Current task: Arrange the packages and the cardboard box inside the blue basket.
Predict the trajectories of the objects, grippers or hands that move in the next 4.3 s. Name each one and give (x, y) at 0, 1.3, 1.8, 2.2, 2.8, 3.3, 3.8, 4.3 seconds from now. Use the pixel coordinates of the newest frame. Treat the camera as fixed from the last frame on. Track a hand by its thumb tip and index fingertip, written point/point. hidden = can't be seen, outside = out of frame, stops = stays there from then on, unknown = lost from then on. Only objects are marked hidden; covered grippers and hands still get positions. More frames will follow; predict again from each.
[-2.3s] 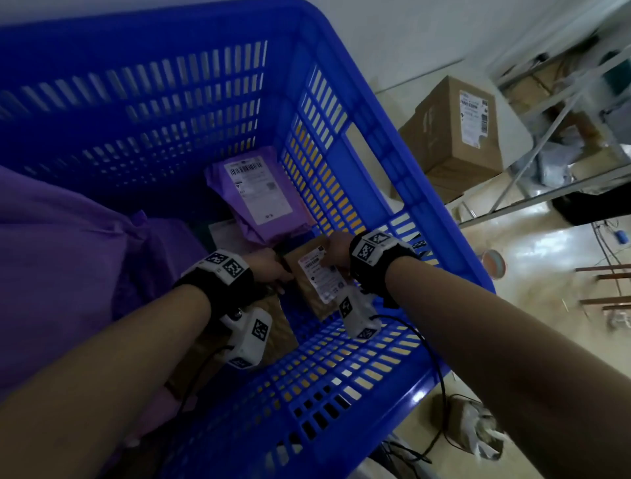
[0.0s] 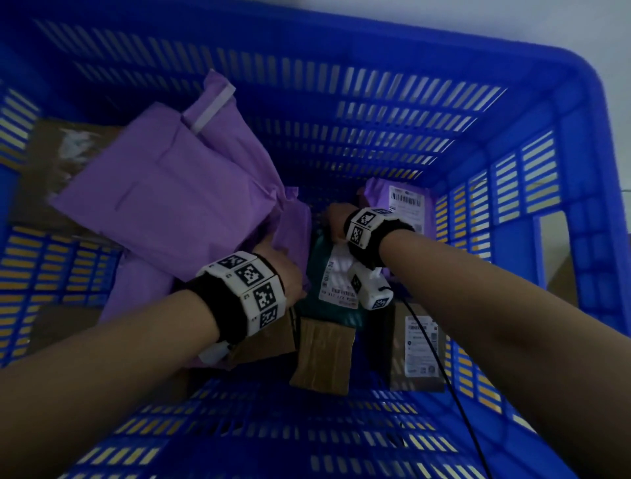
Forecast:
teal mailer bag: (333, 277) (358, 277) (359, 273) (361, 263) (370, 251) (393, 151) (437, 238) (452, 273)
left hand: (299, 285)/(295, 270) (328, 261)/(315, 253) (337, 247)/(327, 238) (331, 257)/(315, 248) (336, 185)/(311, 161) (322, 162)/(306, 129) (351, 177)/(335, 134) (373, 216)/(365, 206)
right hand: (335, 233)/(332, 232) (375, 213)/(365, 212) (362, 213)/(352, 210) (388, 187)/(377, 184) (427, 161)/(417, 151) (473, 154)/(481, 147) (485, 221)/(515, 160) (435, 253)/(440, 230)

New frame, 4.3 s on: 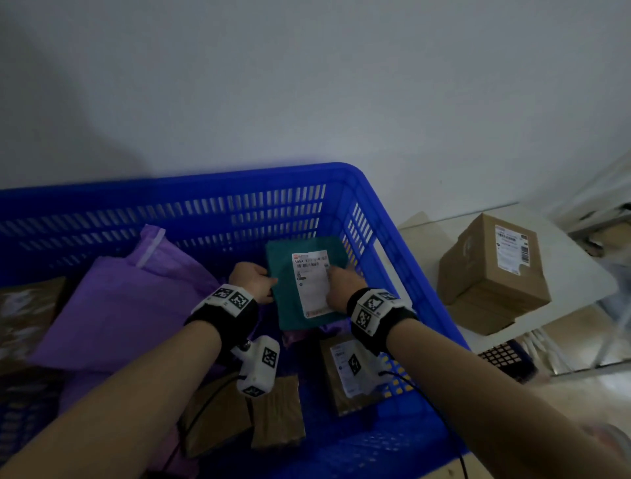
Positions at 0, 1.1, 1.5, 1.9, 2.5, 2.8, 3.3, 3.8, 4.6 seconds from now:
teal mailer bag: (309, 281) (300, 282) (297, 310) stops
tape-wrapped box with large label: (278, 413) (278, 413) (278, 413) (281, 408) (303, 367) (280, 303) (223, 248) (228, 254) (299, 354)
left hand: (279, 281)/(273, 276) (273, 294)/(272, 286) (266, 347)/(271, 334) (275, 436)/(271, 370) (297, 386)/(288, 332) (268, 313)/(260, 265) (198, 276)/(212, 201) (202, 236)/(193, 181) (286, 338)/(276, 333)
right hand: (331, 291)/(331, 275) (299, 295)/(305, 273) (274, 365)/(273, 346) (292, 380)/(292, 370) (301, 322)/(297, 327) (271, 252)/(278, 268) (257, 265)/(247, 217) (252, 251)/(245, 225) (309, 337)/(299, 318)

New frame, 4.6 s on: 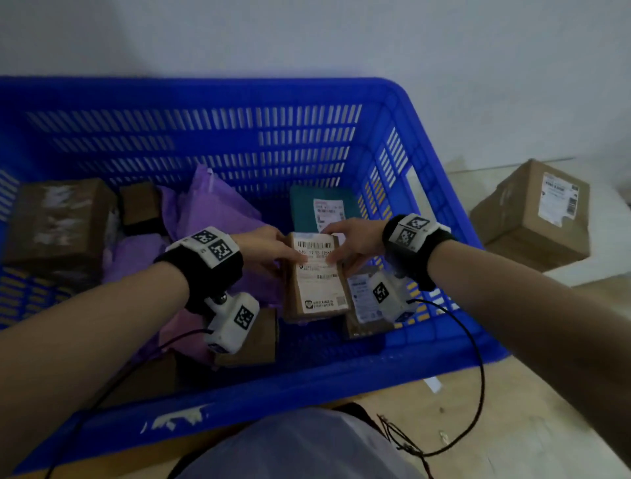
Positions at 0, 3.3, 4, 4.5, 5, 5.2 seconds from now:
tape-wrapped box with large label: (317, 276) (319, 329) stops
small cardboard box with label: (252, 339) (252, 339) (252, 339) (251, 339) (247, 287) (255, 242)
left hand: (306, 259)/(296, 256) (314, 280)/(306, 282) (233, 331)/(240, 305) (244, 364)/(259, 295) (245, 275)/(243, 247) (245, 234)/(243, 221)
right hand: (329, 262)/(320, 245) (348, 279)/(337, 274) (266, 317)/(271, 314) (268, 310)/(273, 318) (264, 241)/(268, 251) (266, 195)/(271, 210)

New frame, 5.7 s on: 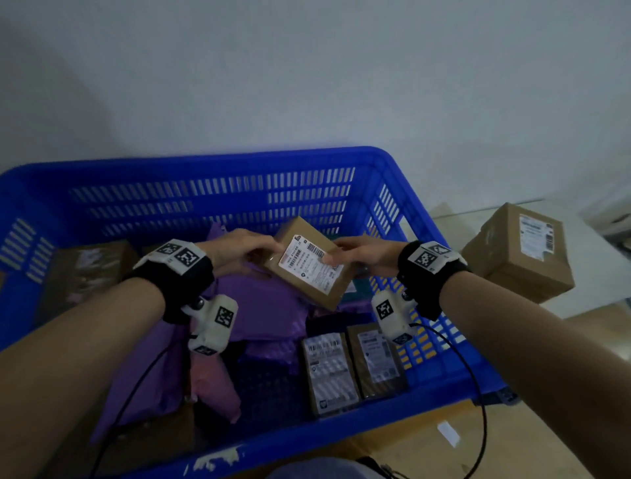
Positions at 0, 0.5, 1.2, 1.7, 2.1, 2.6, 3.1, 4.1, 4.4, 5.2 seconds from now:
small cardboard box with label: (312, 263) (329, 269) (344, 234) stops
flat wide purple mailer: (261, 308) (261, 308) (261, 308) (261, 308) (261, 308) (261, 308) (244, 293) (250, 226) (252, 240) (305, 288)
left hand: (282, 254)/(286, 255) (317, 260)/(315, 262) (329, 259)/(337, 251) (311, 253)/(315, 244) (236, 259)/(242, 252) (219, 286)/(215, 284) (223, 273)/(221, 265) (216, 224)/(215, 245) (222, 251)/(226, 253) (270, 290)/(267, 283)
right hand: (316, 264)/(318, 255) (332, 267)/(340, 258) (326, 255)/(360, 221) (332, 248)/(350, 222) (288, 273)/(290, 244) (258, 295)/(256, 268) (259, 276)/(263, 270) (263, 234)/(260, 239) (266, 270)/(260, 253) (352, 267)/(346, 257)

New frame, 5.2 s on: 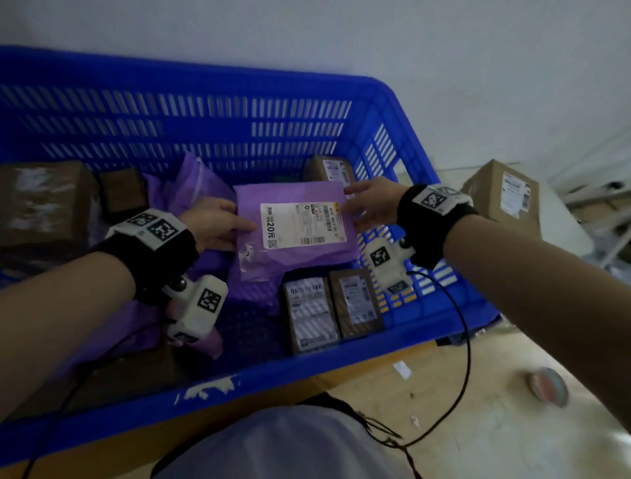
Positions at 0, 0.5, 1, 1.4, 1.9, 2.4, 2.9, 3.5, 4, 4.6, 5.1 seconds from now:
flat wide purple mailer: (295, 227) (315, 291) (328, 302) stops
boxy purple package: (254, 288) (254, 288) (254, 288) (257, 244) (261, 250) (258, 234) (244, 201) (228, 138) (232, 120) (227, 110) (209, 131)
left hand: (255, 229)/(252, 222) (267, 283)/(268, 265) (271, 287)/(266, 275) (243, 268)/(233, 268) (244, 273)/(251, 291) (238, 249)/(246, 251) (200, 192)/(200, 206) (166, 142)/(179, 152) (159, 128)/(173, 141) (193, 136)/(176, 107) (193, 149)/(171, 131)
right hand: (343, 210)/(337, 199) (357, 274)/(350, 256) (349, 251)/(347, 245) (265, 232)/(256, 217) (253, 235)/(261, 235) (250, 217)/(257, 223) (255, 170)/(253, 180) (281, 129)/(274, 135) (294, 104)/(283, 129) (273, 154)/(293, 117) (254, 171)/(262, 159)

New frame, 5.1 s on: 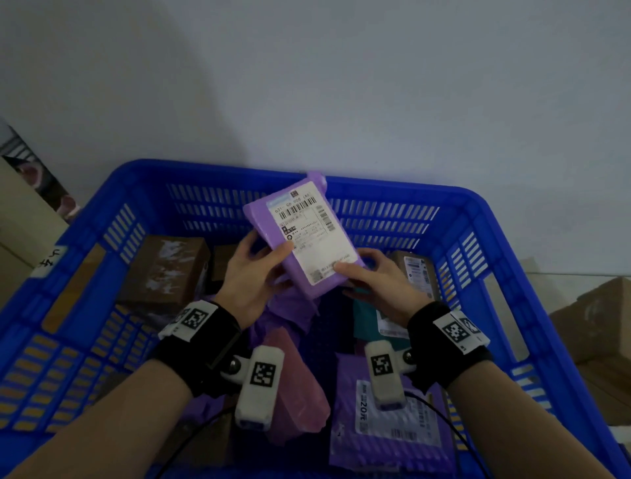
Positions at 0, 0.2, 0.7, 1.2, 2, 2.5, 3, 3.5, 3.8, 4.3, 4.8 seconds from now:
boxy purple package: (305, 236) (309, 251) (328, 288) (327, 303) stops
purple pouch with white strip: (291, 306) (291, 306) (291, 306) (291, 306) (291, 306) (304, 247) (295, 262) (276, 246) (289, 251) (305, 317) (326, 316)
left hand: (289, 246)/(274, 226) (294, 254)/(282, 240) (312, 288)/(313, 278) (313, 301)/(316, 294) (325, 307)/(328, 307) (293, 275)/(299, 256) (279, 279)/(262, 278) (255, 245)/(245, 248) (271, 249)/(266, 242) (273, 275)/(290, 272) (309, 305)/(287, 243)
right hand: (336, 268)/(345, 254) (340, 267)/(350, 240) (346, 299)/(352, 269) (343, 296)/(345, 268) (350, 311)/(342, 283) (383, 291)/(378, 259) (387, 294)/(381, 266) (376, 275)/(376, 252) (351, 235)/(344, 237) (340, 239)/(334, 243) (347, 260)/(355, 243)

